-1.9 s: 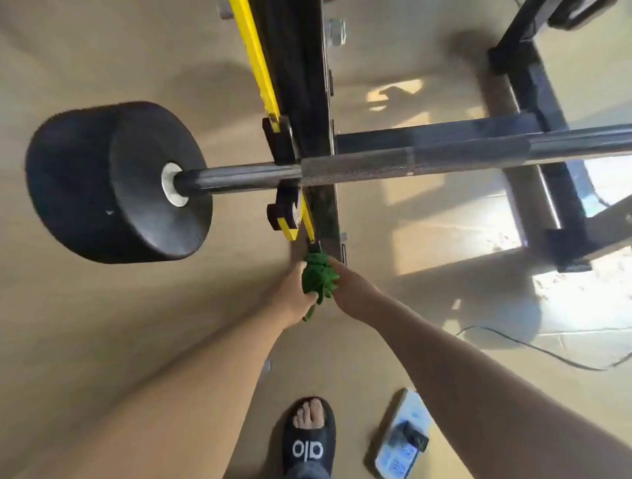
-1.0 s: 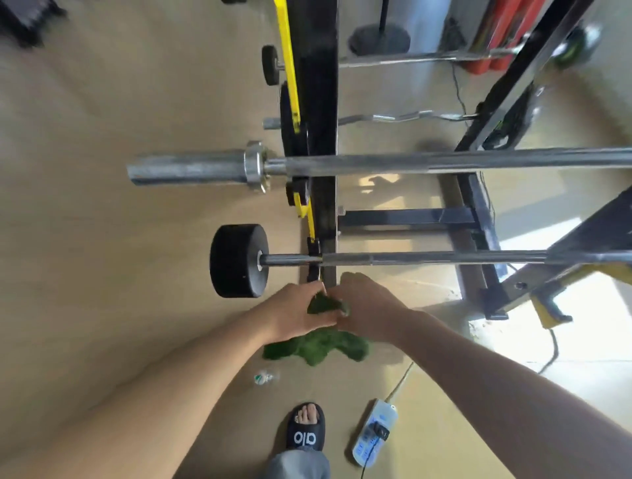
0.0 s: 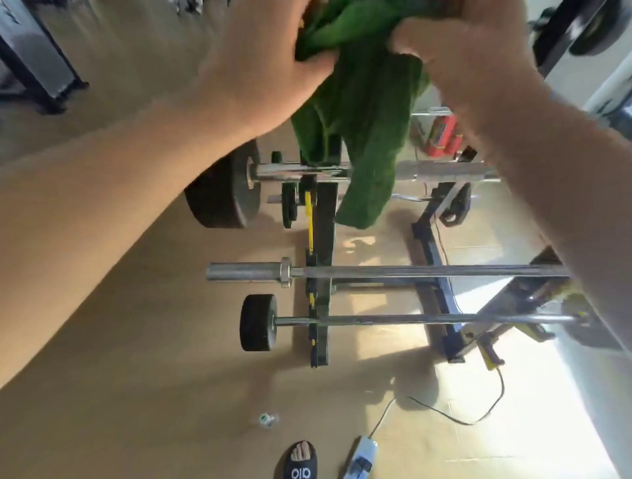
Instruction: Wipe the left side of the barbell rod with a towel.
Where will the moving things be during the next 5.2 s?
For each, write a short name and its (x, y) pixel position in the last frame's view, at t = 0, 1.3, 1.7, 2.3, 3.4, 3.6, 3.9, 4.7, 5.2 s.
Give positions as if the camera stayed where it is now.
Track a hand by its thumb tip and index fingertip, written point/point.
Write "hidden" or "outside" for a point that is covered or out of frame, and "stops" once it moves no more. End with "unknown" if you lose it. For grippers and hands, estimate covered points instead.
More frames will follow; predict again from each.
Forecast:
green towel: (361, 99) (398, 172) (418, 173) (346, 179) (296, 186) (303, 182) (270, 190) (281, 181) (277, 187)
left hand: (334, 40)/(321, 9) (272, 111)/(254, 141) (270, 114)/(252, 136) (272, 107)/(261, 128) (207, 86)/(217, 132) (206, 87)/(216, 133) (206, 88)/(219, 132) (212, 89)/(228, 119) (212, 88)/(229, 121)
right hand: (397, 34)/(400, 30) (379, 143)/(381, 171) (403, 149)/(413, 165) (349, 171)/(350, 150) (250, 155)/(253, 168) (282, 160)/(288, 166) (240, 157)/(242, 156) (282, 171)/(278, 154) (268, 170)/(266, 164)

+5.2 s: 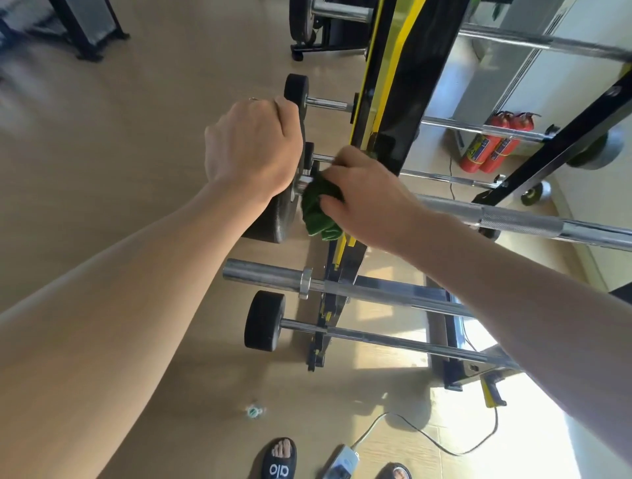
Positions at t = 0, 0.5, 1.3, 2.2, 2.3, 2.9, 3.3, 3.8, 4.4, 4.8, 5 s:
green towel: (323, 207) (422, 206) (471, 198) (486, 212) (502, 219) (472, 220) (445, 219) (435, 223) (435, 214) (443, 214) (419, 217)
left hand: (275, 88)/(283, 123) (280, 93)/(276, 131) (399, 177)/(406, 160) (475, 199)/(475, 167) (515, 215)/(521, 178) (477, 245)/(484, 187) (461, 230)/(452, 190) (455, 223)/(461, 206) (421, 245)/(432, 179) (443, 218)/(435, 205) (428, 239)/(424, 230)
right hand: (318, 189)/(315, 178) (436, 172)/(433, 184) (429, 177)/(428, 206) (525, 184)/(497, 191) (540, 179)/(504, 190) (563, 204)/(547, 189) (560, 188)/(562, 229) (556, 191)/(565, 231) (561, 189)/(562, 235) (556, 189)/(560, 233) (556, 190)/(559, 229)

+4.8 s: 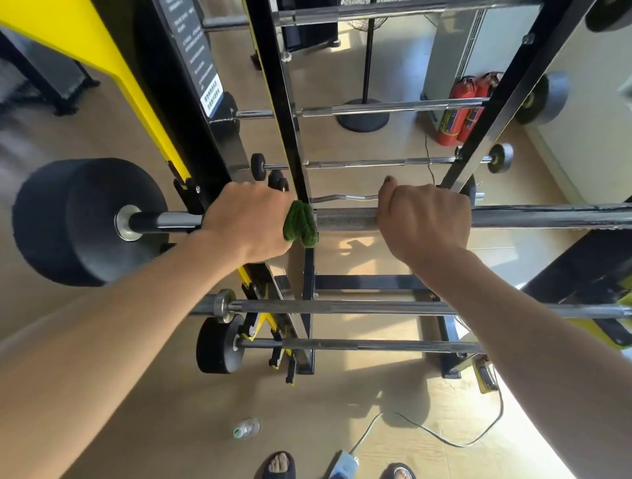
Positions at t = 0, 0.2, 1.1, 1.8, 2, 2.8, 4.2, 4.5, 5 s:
green towel: (294, 223) (262, 232) (294, 236) (308, 225) (326, 233) (329, 221) (353, 218) (426, 216) (446, 227)
left hand: (295, 227)/(283, 215) (274, 254)/(275, 244) (313, 249)/(309, 235) (351, 225)/(340, 200) (341, 240)/(332, 229) (378, 224)/(358, 216) (387, 231)/(378, 218) (479, 218)/(468, 211) (473, 189)/(433, 202)
right hand: (392, 178)/(406, 223) (393, 178)/(405, 219) (390, 180)/(407, 225) (393, 176)/(407, 227) (391, 176)/(405, 226) (414, 176)/(416, 180) (488, 174)/(511, 220) (499, 167)/(517, 211) (555, 166)/(533, 191)

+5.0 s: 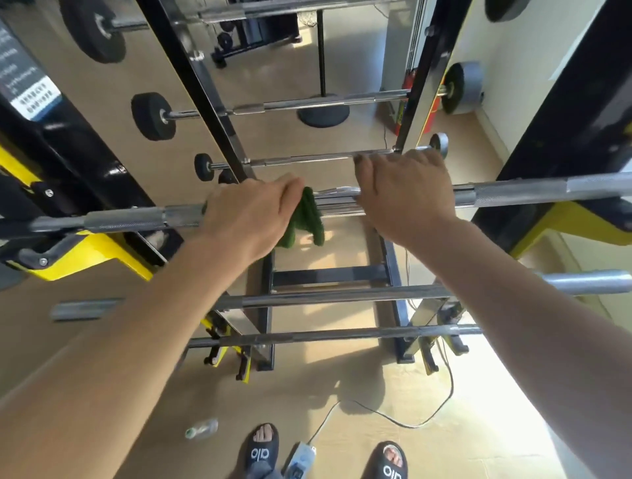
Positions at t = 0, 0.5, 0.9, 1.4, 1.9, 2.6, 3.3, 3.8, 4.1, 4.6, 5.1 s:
green towel: (291, 217) (426, 209) (369, 210) (330, 222) (440, 212) (420, 208) (303, 224) (367, 222) (420, 207) (478, 212) (542, 208)
left hand: (300, 180)/(287, 194) (444, 176)/(405, 200) (388, 168)/(364, 204) (344, 168)/(316, 212) (471, 161)/(438, 201) (448, 174)/(406, 201) (322, 168)/(307, 210) (386, 168)/(358, 208) (451, 163)/(422, 198) (519, 157)/(482, 188) (583, 150)/(545, 188)
right hand: (368, 154)/(372, 179) (511, 156)/(503, 170) (494, 147)/(509, 191) (497, 149)/(512, 198) (497, 148)/(514, 194) (500, 150)/(514, 199) (495, 150)/(507, 198) (493, 155)/(505, 197) (495, 152)/(507, 191) outside outside

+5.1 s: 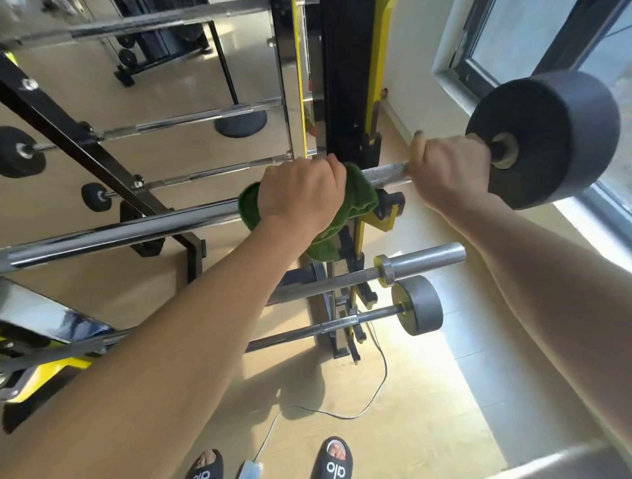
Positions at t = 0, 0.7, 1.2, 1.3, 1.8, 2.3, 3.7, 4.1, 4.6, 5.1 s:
green towel: (318, 207) (305, 208) (302, 213) (273, 216) (320, 203) (317, 196) (319, 192) (306, 215) (317, 191) (316, 220)
left hand: (333, 152)/(318, 189) (322, 150)/(309, 190) (298, 159)/(279, 200) (273, 163)/(256, 204) (342, 146)/(327, 181) (304, 214)/(294, 180) (318, 191)/(306, 180) (320, 228)/(310, 237) (329, 191)/(320, 172) (340, 221)/(327, 224)
right hand: (427, 136)/(427, 154) (430, 133)/(427, 166) (433, 139)/(427, 165) (434, 131)/(432, 166) (431, 148)/(424, 157) (434, 136)/(428, 168) stops

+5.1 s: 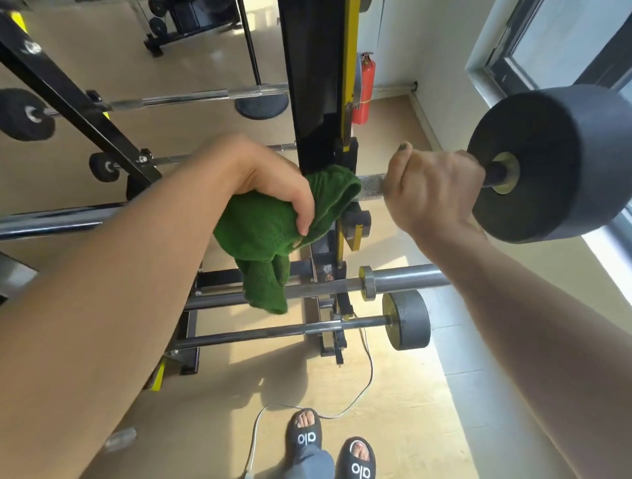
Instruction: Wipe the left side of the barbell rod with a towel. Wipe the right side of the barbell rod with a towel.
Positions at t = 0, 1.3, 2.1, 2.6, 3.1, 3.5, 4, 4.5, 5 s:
green towel: (276, 229) (511, 63) (432, 168) (401, 179) (370, 189) (381, 186) (369, 188) (357, 178) (392, 187)
left hand: (302, 234)/(291, 235) (501, 65)/(498, 72) (306, 159)/(281, 199) (306, 159)/(282, 197) (303, 160)/(281, 200) stops
right hand: (412, 139)/(412, 181) (537, 55)/(481, 63) (463, 139)/(461, 169) (419, 141)/(413, 174) (376, 158)/(378, 181) (398, 160)/(399, 177) (385, 167)/(360, 182) (365, 174)/(329, 189) (405, 161)/(387, 161)

